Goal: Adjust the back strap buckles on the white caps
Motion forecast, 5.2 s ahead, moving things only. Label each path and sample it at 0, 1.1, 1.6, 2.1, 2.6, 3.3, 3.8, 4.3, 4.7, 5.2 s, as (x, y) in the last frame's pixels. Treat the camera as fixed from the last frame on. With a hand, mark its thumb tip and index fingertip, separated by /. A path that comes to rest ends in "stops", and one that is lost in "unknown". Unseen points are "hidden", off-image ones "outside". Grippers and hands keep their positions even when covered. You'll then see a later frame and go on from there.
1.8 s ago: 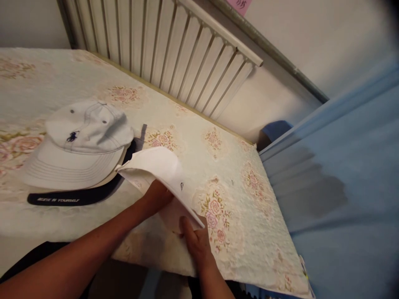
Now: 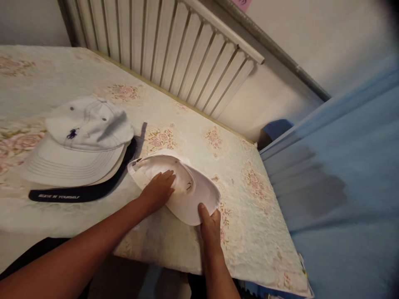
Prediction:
white cap with CK logo: (175, 184) (174, 184) (173, 184) (185, 183) (182, 186) (173, 185) (191, 177) (189, 182) (193, 182) (185, 182)
left hand: (171, 188)/(178, 178) (173, 188)/(175, 176) (173, 189)/(174, 176) (173, 191)/(176, 179) (174, 200)/(178, 191) (171, 198)/(176, 187) (183, 208)/(188, 194) (188, 210)/(189, 191) (177, 195)/(183, 188) (187, 214)/(190, 193)
right hand: (201, 204)/(198, 200) (202, 204)/(197, 203) (190, 213)/(192, 205) (203, 206)/(199, 218) (213, 200)/(212, 210) (183, 202)/(180, 215) (205, 194)/(203, 206) (200, 199)/(200, 204) (211, 199)/(210, 209) (198, 204)/(200, 196)

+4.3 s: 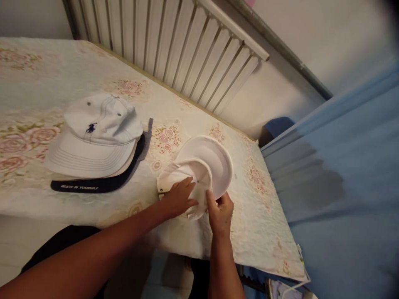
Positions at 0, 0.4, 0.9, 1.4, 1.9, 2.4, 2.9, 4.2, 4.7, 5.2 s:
white cap with CK logo: (197, 175) (201, 176) (194, 176) (191, 173) (189, 170) (190, 174) (191, 174) (195, 171) stops
left hand: (195, 202)/(195, 184) (185, 188)/(190, 182) (194, 206)/(196, 187) unknown
right hand: (209, 190)/(209, 196) (220, 191)/(218, 200) (208, 195)/(209, 188) (210, 195)/(206, 193) (199, 198)/(196, 197) (206, 192)/(207, 184) (206, 192)/(208, 182) (215, 193)/(217, 190) (198, 195)/(212, 179) (213, 199)/(218, 184)

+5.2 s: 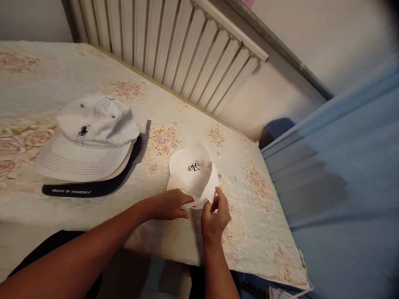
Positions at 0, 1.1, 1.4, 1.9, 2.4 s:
white cap with CK logo: (193, 174) (198, 173) (202, 176) (210, 187) (187, 202)
left hand: (188, 217)/(191, 212) (193, 203)/(190, 202) (190, 197)/(189, 201) (199, 188)/(194, 195) (183, 166)/(194, 174)
right hand: (211, 204)/(216, 188) (207, 203)/(200, 202) (221, 202)/(215, 204) (252, 206)/(255, 200) (212, 194)/(211, 189)

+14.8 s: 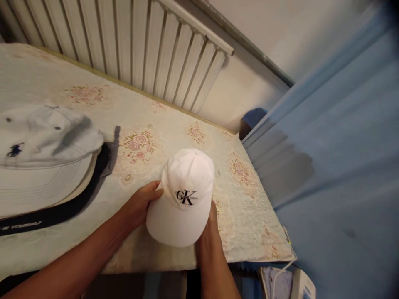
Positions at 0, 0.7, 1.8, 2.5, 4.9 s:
white cap with CK logo: (182, 196) (182, 173) hidden (227, 172) (227, 172)
white cap with navy polo logo: (41, 152) (41, 152) (41, 152) (41, 152) (144, 194)
left hand: (167, 191)/(172, 185) (165, 182)/(167, 176) (170, 190)/(170, 188) (171, 193)/(167, 193) unknown

